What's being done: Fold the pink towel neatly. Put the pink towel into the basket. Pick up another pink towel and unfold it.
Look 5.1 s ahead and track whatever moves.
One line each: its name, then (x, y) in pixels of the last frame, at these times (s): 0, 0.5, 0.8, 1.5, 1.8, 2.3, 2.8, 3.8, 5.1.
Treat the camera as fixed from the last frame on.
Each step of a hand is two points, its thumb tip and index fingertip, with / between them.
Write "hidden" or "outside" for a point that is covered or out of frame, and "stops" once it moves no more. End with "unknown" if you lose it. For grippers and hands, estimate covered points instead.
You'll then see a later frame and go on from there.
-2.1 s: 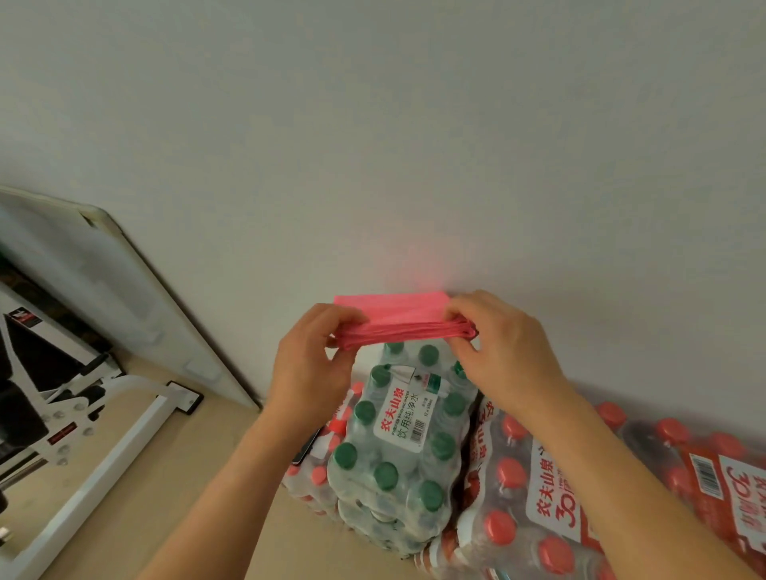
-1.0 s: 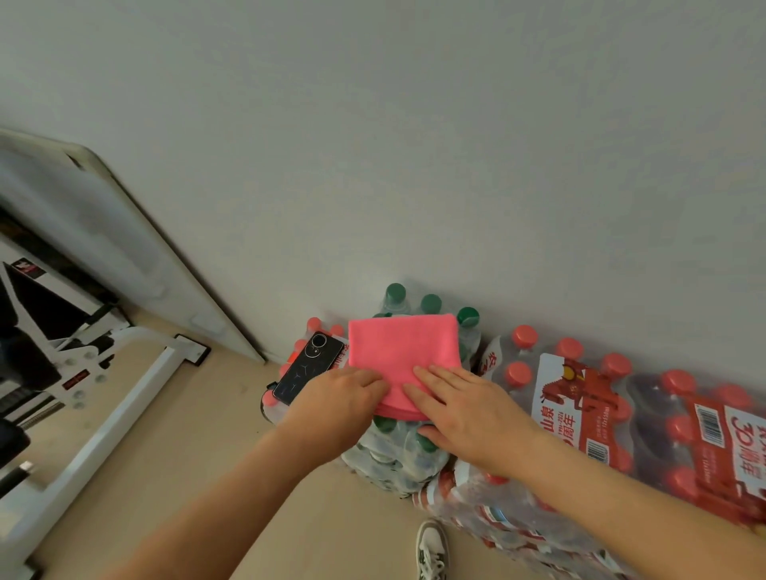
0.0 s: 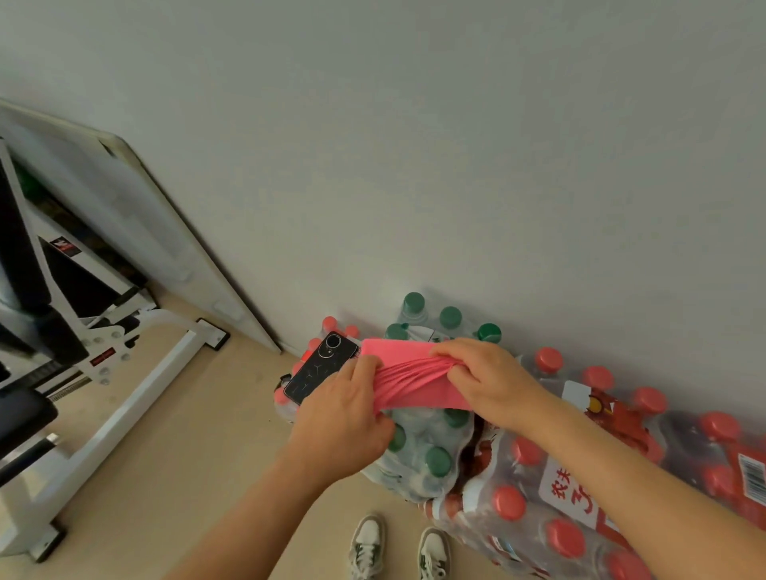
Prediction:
pink towel: (410, 375) (417, 371) (420, 373) (531, 456) outside hidden outside outside hidden
left hand: (388, 410)/(383, 375) (397, 344)/(376, 355) (398, 351)/(391, 336) (496, 412)/(511, 408) outside unknown
right hand: (448, 359)/(423, 346) (452, 350)/(441, 347) (454, 355)/(445, 336) (616, 468)/(584, 420) outside unknown

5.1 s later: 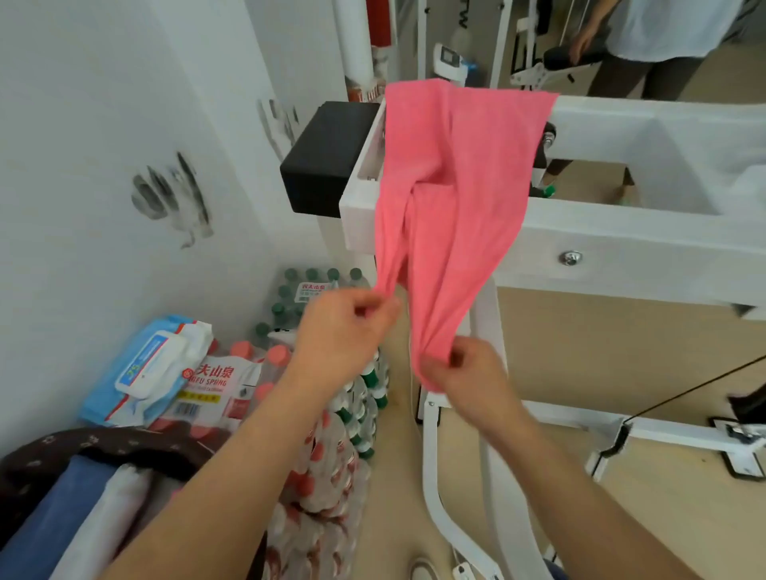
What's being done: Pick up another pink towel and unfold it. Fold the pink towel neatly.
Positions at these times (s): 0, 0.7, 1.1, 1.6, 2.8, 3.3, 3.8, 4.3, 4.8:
left hand: (404, 299)/(399, 303) outside unknown
right hand: (421, 360)/(423, 369) (381, 449)/(348, 423) outside unknown

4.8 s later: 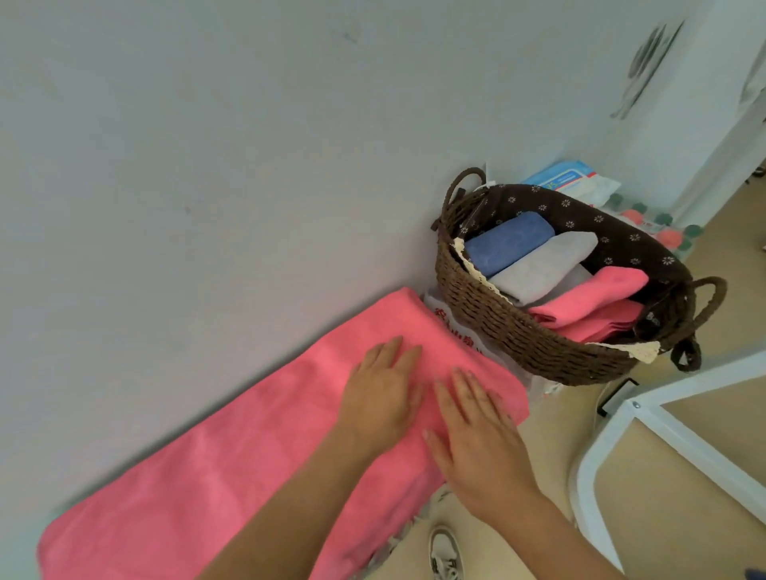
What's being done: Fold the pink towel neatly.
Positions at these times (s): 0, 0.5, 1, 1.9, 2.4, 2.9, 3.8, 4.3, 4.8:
pink towel: (281, 466) (301, 484) (252, 509) (241, 509) (228, 530) (344, 485) (384, 428) (389, 409) (391, 417)
left hand: (418, 383)/(415, 349) outside/(99, 553) outside (6, 546)/(15, 544) (20, 509)/(21, 491) (235, 358)/(237, 351) (364, 341)/(377, 328) (379, 303)/(382, 298) (381, 300)/(383, 298)
right hand: (432, 431)/(441, 396) (268, 503)/(283, 452) outside/(55, 552) outside outside (467, 507)/(441, 498) (398, 293)/(403, 291) (384, 295)/(373, 293) (382, 299)/(369, 292)

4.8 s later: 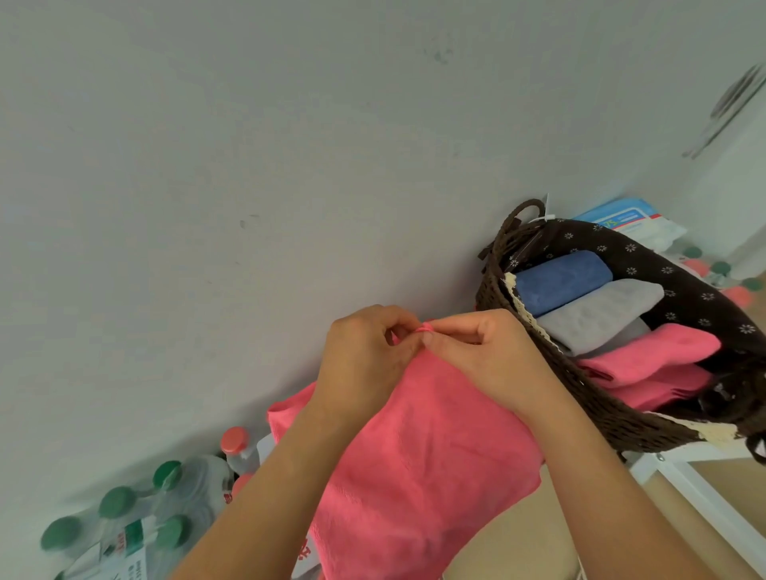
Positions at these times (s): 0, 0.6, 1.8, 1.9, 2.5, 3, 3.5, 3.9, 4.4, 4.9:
pink towel: (419, 460) (427, 450) outside outside (327, 508) (331, 498) (310, 528) (320, 518) (324, 504) (331, 498)
left hand: (423, 333)/(426, 333) (331, 423)/(315, 429) unknown
right hand: (425, 333)/(412, 324) (476, 295)/(463, 294) outside (423, 500)/(411, 509) (377, 356)/(375, 361) (360, 346)/(368, 361) (434, 542)/(431, 536) outside outside outside

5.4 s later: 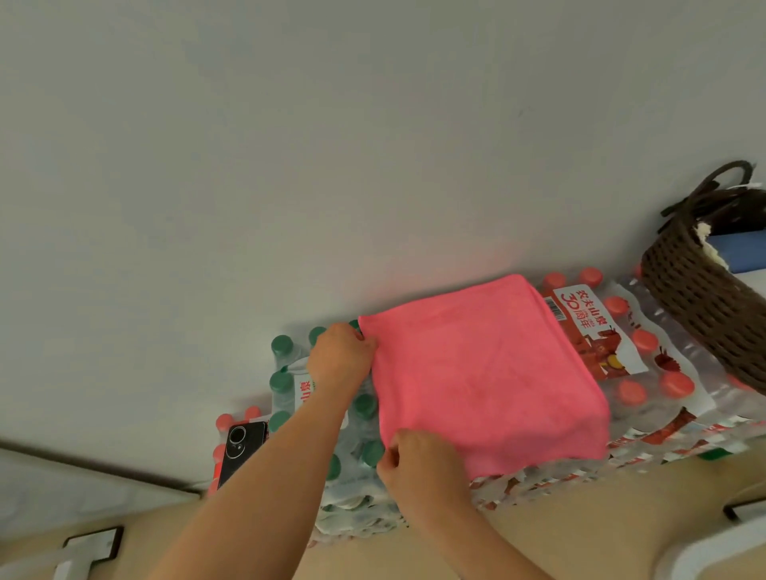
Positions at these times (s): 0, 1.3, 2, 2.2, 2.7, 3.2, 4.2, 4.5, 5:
pink towel: (481, 375) (512, 393) (513, 400) (512, 399) (528, 391) (435, 293) (392, 398) (392, 401) (392, 389)
left hand: (366, 337)/(360, 358) (519, 279)/(512, 281) (520, 308)/(553, 313) (524, 306)/(555, 308) (504, 300)/(507, 305) (339, 283)/(344, 275) (280, 384)/(287, 384) (287, 363)/(285, 380) (280, 365)/(279, 366)
right hand: (387, 442)/(395, 463) (589, 401)/(589, 410) (596, 398)/(611, 412) (584, 395)/(621, 409) (599, 410)/(602, 385) (521, 251)/(505, 241) (494, 341)/(486, 343) (455, 320)/(464, 338) (464, 321)/(465, 309)

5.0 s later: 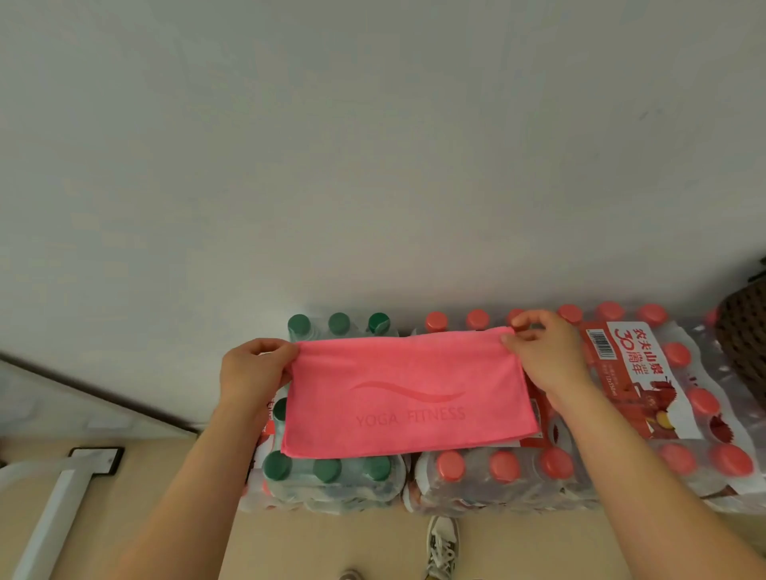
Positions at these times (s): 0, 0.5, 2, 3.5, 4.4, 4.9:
pink towel: (407, 392) (411, 388) (462, 395) (466, 396) (502, 429) (493, 422)
left hand: (295, 348)/(295, 350) (316, 351)/(302, 345) (457, 343)/(452, 346) (455, 338)/(475, 318) (461, 434)/(475, 422) (491, 436)/(494, 372)
right hand: (501, 339)/(505, 327) (498, 336)/(499, 324) (510, 379)/(508, 383) (510, 386)/(519, 384) (525, 442)/(525, 402) (497, 416)/(508, 357)

